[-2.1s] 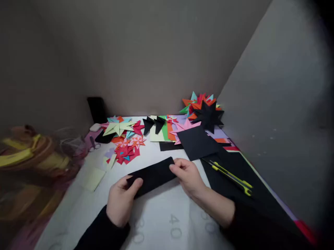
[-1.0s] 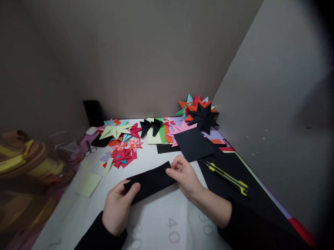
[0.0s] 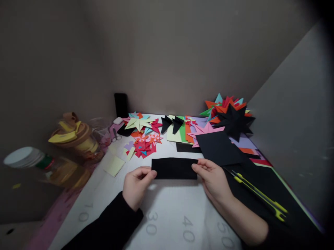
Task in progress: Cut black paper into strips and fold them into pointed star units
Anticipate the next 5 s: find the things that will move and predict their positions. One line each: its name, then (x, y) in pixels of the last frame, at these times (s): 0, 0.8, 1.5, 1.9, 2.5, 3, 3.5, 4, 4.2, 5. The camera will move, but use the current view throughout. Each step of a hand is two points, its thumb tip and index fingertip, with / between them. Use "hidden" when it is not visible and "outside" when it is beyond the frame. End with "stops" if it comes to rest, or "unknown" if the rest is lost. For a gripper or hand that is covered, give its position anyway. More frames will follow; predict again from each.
left hand: (156, 171)/(155, 176) (156, 172)/(151, 176) (156, 171)/(155, 172) (154, 170)/(152, 177) (154, 171)/(148, 179) (154, 169)/(146, 178) (155, 168)/(147, 178) (156, 168)/(149, 176) (156, 168)/(149, 176) (155, 170)/(147, 178)
right hand: (192, 166)/(195, 163) (191, 167)/(195, 163) (189, 167)/(193, 169) (190, 168)/(194, 169) (190, 170)/(194, 170) (190, 169)/(193, 167) (190, 167)/(193, 163) stops

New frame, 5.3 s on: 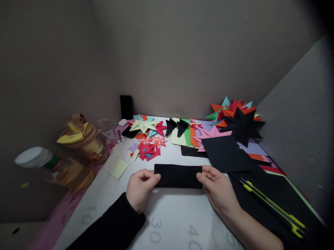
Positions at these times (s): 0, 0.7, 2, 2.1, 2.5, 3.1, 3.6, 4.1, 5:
folded black paper: (178, 176) (177, 176) (178, 176) (178, 175) (174, 177) (177, 179) (177, 177) (183, 182) (178, 174)
left hand: (161, 174)/(153, 183) (160, 173)/(151, 182) (160, 171)/(145, 176) (159, 171)/(145, 177) (159, 172)/(146, 174) (158, 173)/(145, 176) (160, 176)/(157, 176) (163, 184)/(170, 182) (161, 174)/(156, 172)
right hand: (197, 174)/(199, 169) (196, 174)/(198, 170) (197, 171)/(200, 169) (197, 171)/(199, 170) (192, 177)/(195, 169) (201, 179)/(196, 174) (197, 174)/(197, 171) (191, 184)/(193, 165) (198, 169)/(201, 173)

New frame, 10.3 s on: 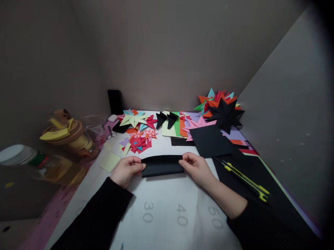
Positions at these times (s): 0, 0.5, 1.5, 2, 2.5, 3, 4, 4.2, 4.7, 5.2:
folded black paper: (162, 166) (161, 166) (160, 168) (162, 168) (160, 167) (160, 165) (171, 160) (170, 159) (166, 153) (173, 150)
left hand: (146, 165)/(140, 164) (147, 167)/(144, 167) (157, 171)/(162, 165) (155, 169)/(159, 167) (155, 172)/(162, 163) (156, 162)/(153, 161) (156, 155)/(154, 155) (155, 154)/(154, 155) (152, 150)/(148, 150) (164, 160)/(159, 160)
right hand: (180, 161)/(184, 164) (177, 162)/(179, 165) (165, 176)/(158, 179) (147, 186)/(138, 181) (188, 187)/(178, 174) (176, 158)/(176, 149) (188, 152)/(190, 160) (188, 153)/(189, 159) (180, 157)/(182, 160) (174, 161)/(175, 164)

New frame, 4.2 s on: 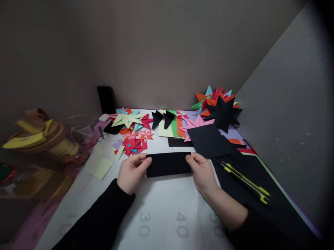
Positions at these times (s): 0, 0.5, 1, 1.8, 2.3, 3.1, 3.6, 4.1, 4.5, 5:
folded black paper: (169, 164) (164, 157) (171, 153) (167, 155) (162, 158) (159, 162) (153, 162) (152, 166) stops
yellow and black utility knife: (245, 182) (245, 182) (245, 182) (245, 182) (245, 182) (245, 182) (245, 182) (241, 188) (202, 172) (197, 173)
left hand: (152, 159)/(150, 160) (148, 155)/(144, 154) (162, 165)/(156, 164) (159, 169)/(152, 173) (160, 165)/(157, 167) (142, 156)/(138, 144) (140, 157)/(143, 151) (154, 174)/(157, 161) (157, 179)/(160, 160) (158, 178)/(160, 160)
right hand: (188, 156)/(188, 163) (179, 161)/(181, 164) (172, 165)/(173, 168) (194, 150)/(189, 144) (170, 170)/(168, 164) (168, 177)/(168, 174) (213, 173)/(210, 160) (252, 197)/(235, 182) (211, 178)/(198, 165) (208, 177)/(195, 167)

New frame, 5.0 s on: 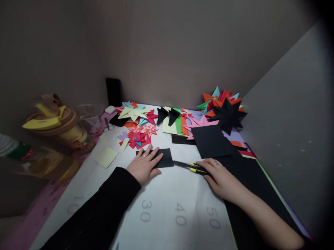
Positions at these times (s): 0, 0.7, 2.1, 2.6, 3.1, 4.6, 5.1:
folded black paper: (155, 158) (156, 158) (156, 158) (155, 159) (155, 158) (157, 170) (157, 170)
yellow and black utility knife: (198, 169) (201, 165) (190, 163) (190, 165) (192, 168) (195, 165) (196, 166)
left hand: (160, 171)/(163, 154) (160, 169)/(165, 154) (160, 169)/(165, 155) (161, 168)/(165, 154) (161, 168)/(165, 154) (162, 167)/(171, 155) (162, 167)/(170, 156)
right hand: (208, 174)/(196, 163) (211, 171)/(199, 161) (197, 166)/(184, 159) (198, 168)/(183, 160) (201, 171)/(186, 162) (201, 166)/(186, 159) (202, 166)/(187, 161)

